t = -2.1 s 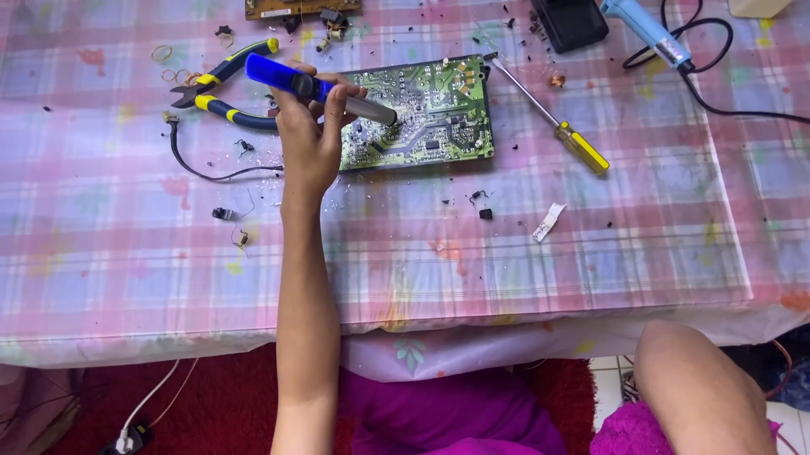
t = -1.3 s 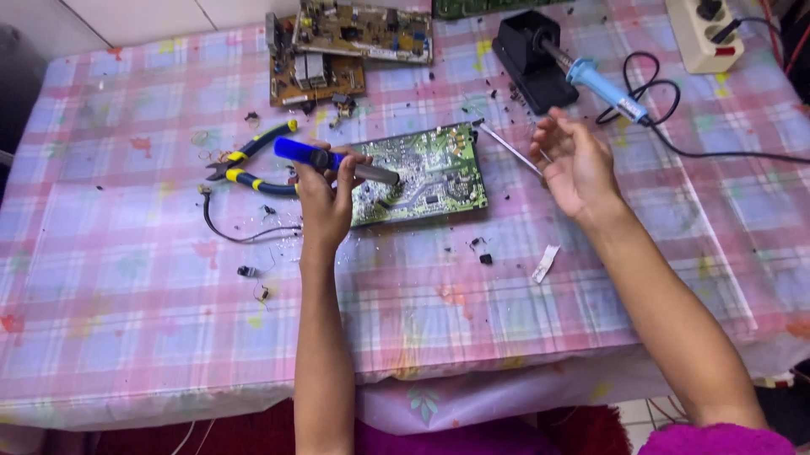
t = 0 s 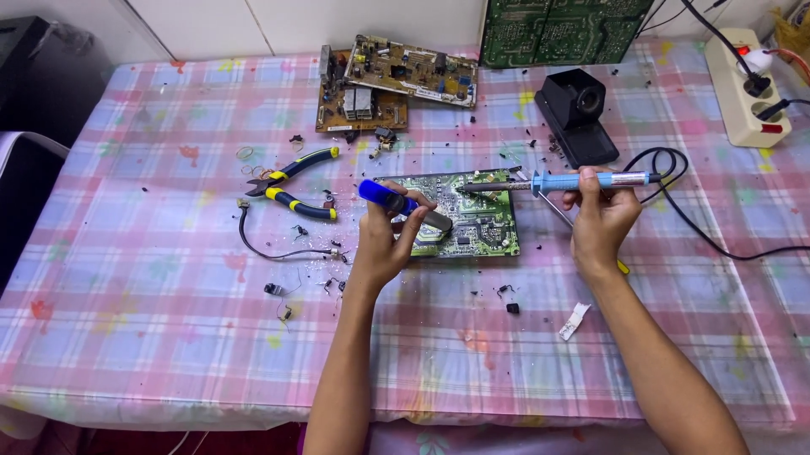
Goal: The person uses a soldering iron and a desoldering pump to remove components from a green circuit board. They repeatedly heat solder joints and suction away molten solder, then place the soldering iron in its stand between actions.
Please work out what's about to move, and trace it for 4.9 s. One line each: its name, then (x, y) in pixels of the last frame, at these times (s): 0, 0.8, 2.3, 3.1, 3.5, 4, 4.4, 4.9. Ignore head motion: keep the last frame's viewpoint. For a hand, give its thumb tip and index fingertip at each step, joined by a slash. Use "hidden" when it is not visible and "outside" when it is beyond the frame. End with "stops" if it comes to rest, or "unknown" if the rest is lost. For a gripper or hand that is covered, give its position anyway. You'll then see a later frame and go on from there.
blue and silver desoldering pump: (406, 206) (408, 206) (411, 168) (405, 168) (407, 167) (415, 171) (411, 170) (419, 172)
light blue soldering iron: (557, 182) (557, 203) (552, 211) (552, 209) (553, 212) (548, 216) (542, 222) (547, 215)
left hand: (422, 208)/(405, 193) (421, 207)/(404, 192) (427, 169)/(408, 155) (419, 168)/(400, 155) (422, 168)/(403, 154) (432, 172)/(414, 158) (427, 171)/(409, 157) (432, 174)/(415, 159)
right hand: (587, 168)/(582, 172) (580, 195)/(585, 192) (571, 212)/(569, 205) (574, 200)/(570, 201) (573, 214)/(570, 208) (565, 214)/(563, 211) (547, 218)/(547, 220) (568, 209)/(563, 211)

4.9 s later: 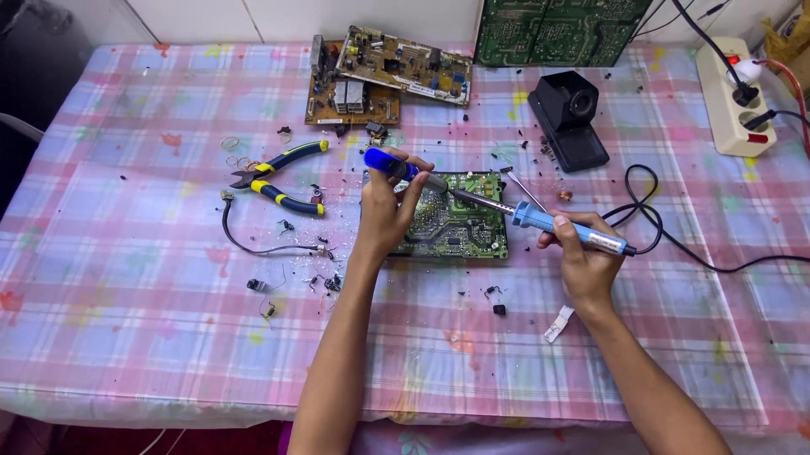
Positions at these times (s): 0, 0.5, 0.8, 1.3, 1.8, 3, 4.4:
blue and silver desoldering pump: (408, 171) (411, 173) (413, 172) (443, 156) (408, 132) (348, 196) (328, 173)
light blue soldering iron: (535, 219) (542, 217) (556, 211) (555, 211) (555, 213) (540, 216) (537, 219)
left hand: (422, 173)/(405, 158) (426, 176)/(409, 161) (425, 174)/(409, 159) (465, 171)/(448, 154) (431, 141)/(418, 131) (382, 204)/(358, 200) (348, 173)/(332, 159)
right hand: (557, 213)/(551, 214) (560, 210)/(558, 211) (576, 207)/(577, 211) (574, 206)/(574, 210) (574, 206)/(572, 210) (563, 211)/(557, 208) (560, 217)/(555, 215)

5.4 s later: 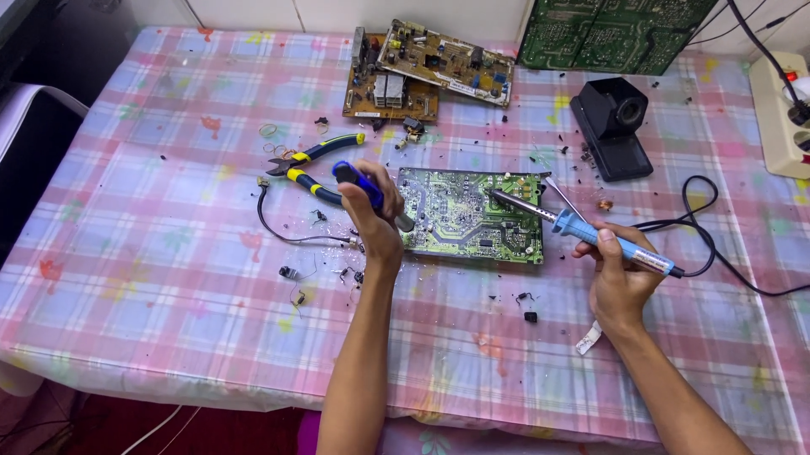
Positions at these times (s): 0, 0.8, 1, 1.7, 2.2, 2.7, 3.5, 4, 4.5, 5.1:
blue and silver desoldering pump: (373, 196) (350, 203) (350, 190) (371, 200) (380, 170) (412, 181) (399, 182) (399, 184) (381, 181) (381, 181)
light blue soldering iron: (580, 227) (581, 225) (582, 225) (583, 234) (588, 224) (559, 258) (686, 146) (678, 157) stops
left hand: (348, 189)/(386, 188) (296, 192)/(332, 181) (333, 170)/(338, 163) (337, 183)/(348, 179) (397, 165)/(379, 155) (395, 164)/(389, 154) (374, 165)/(397, 159) (373, 164)/(397, 159) (346, 172)/(359, 169) (346, 170)/(359, 166)
right hand: (603, 231)/(599, 230) (607, 223)/(605, 228) (608, 225)/(605, 228) (604, 229)/(596, 229) (610, 222)/(602, 224) (559, 258)/(561, 259) (702, 139)/(699, 142) (664, 171)/(672, 167) (596, 203)/(590, 189) (558, 161)/(554, 158)

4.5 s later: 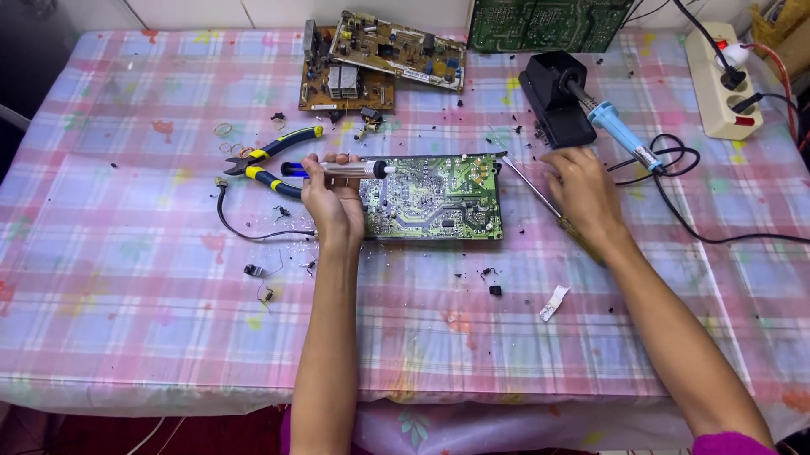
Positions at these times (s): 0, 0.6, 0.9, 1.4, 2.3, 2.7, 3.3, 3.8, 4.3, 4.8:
blue and silver desoldering pump: (338, 169) (337, 169) (337, 169) (338, 169) (367, 171) (371, 171) (364, 167) (341, 165) (359, 166) (334, 162)
thin metal wire pin: hidden hidden hidden (513, 128) (444, 183) (444, 186) (450, 179) (433, 169) (458, 177) (453, 173)
left hand: (301, 163)/(314, 158) (300, 160)/(314, 156) (300, 160)/(313, 157) (304, 160)/(318, 157) (334, 157)/(341, 153) (341, 158)/(341, 152) (337, 155)/(331, 146) (320, 158)/(309, 150) (338, 154)/(320, 143) (322, 151)/(303, 141)
right hand: (548, 175)/(541, 162) (512, 139)/(508, 136) (506, 129)/(514, 121) (513, 133)/(514, 130) (454, 183)/(451, 179) (455, 184)/(449, 176) (458, 179)/(463, 176) (452, 180)/(448, 175) (463, 173)/(466, 173) (464, 175)/(462, 174)

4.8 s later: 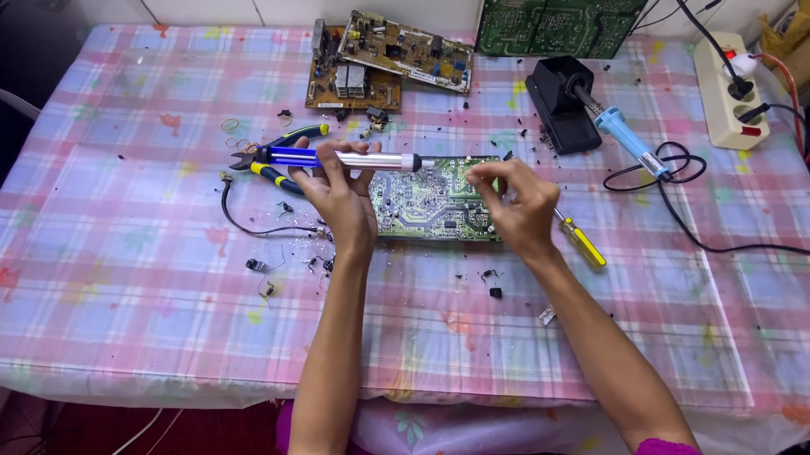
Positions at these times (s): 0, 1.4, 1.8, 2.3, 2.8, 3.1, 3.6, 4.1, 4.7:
blue and silver desoldering pump: (342, 159) (357, 161) (358, 161) (352, 160) (364, 162) (364, 164) (367, 162) (362, 162) (381, 171)
left hand: (330, 148)/(312, 138) (339, 149)/(324, 138) (341, 146)/(325, 133) (338, 147)/(323, 136) (345, 149)/(334, 140) (344, 148)/(334, 140) (349, 148)/(335, 141) (349, 147)/(336, 140) (356, 156)/(349, 156)
right hand: (470, 176)/(468, 174) (452, 187)/(455, 197) (457, 187)/(450, 186) (458, 185)/(454, 176) (458, 181)/(453, 179) (456, 184)/(454, 182) (462, 182)/(457, 181) (458, 185)/(461, 173) (472, 174)/(476, 167)

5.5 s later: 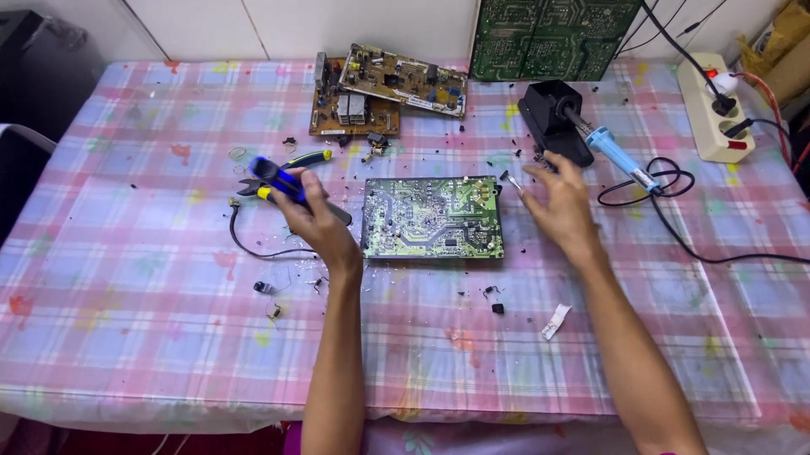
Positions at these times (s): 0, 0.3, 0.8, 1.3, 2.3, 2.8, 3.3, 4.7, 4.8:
blue and silver desoldering pump: (304, 193) (321, 196) (345, 204) (343, 210) (360, 201) (364, 201) (365, 201) (377, 193) (382, 194)
thin metal wire pin: hidden hidden hidden hidden (508, 186) (469, 216) (462, 220) (460, 208) (468, 209)
left hand: (308, 177)/(306, 179) (323, 200)/(345, 207) (336, 202)/(318, 213) (338, 200)/(319, 212) (331, 184)/(342, 182) (339, 183)/(343, 182) (341, 184)/(344, 182) (361, 179)/(356, 180) (368, 179)/(361, 179)
right hand: (529, 189)/(530, 172) (588, 208)/(586, 195) (619, 145)/(634, 138) (606, 149)/(630, 139) (519, 194)/(517, 189) (479, 218)/(478, 215) (476, 220)/(474, 218) (470, 218)/(469, 210) (474, 215)/(476, 204)

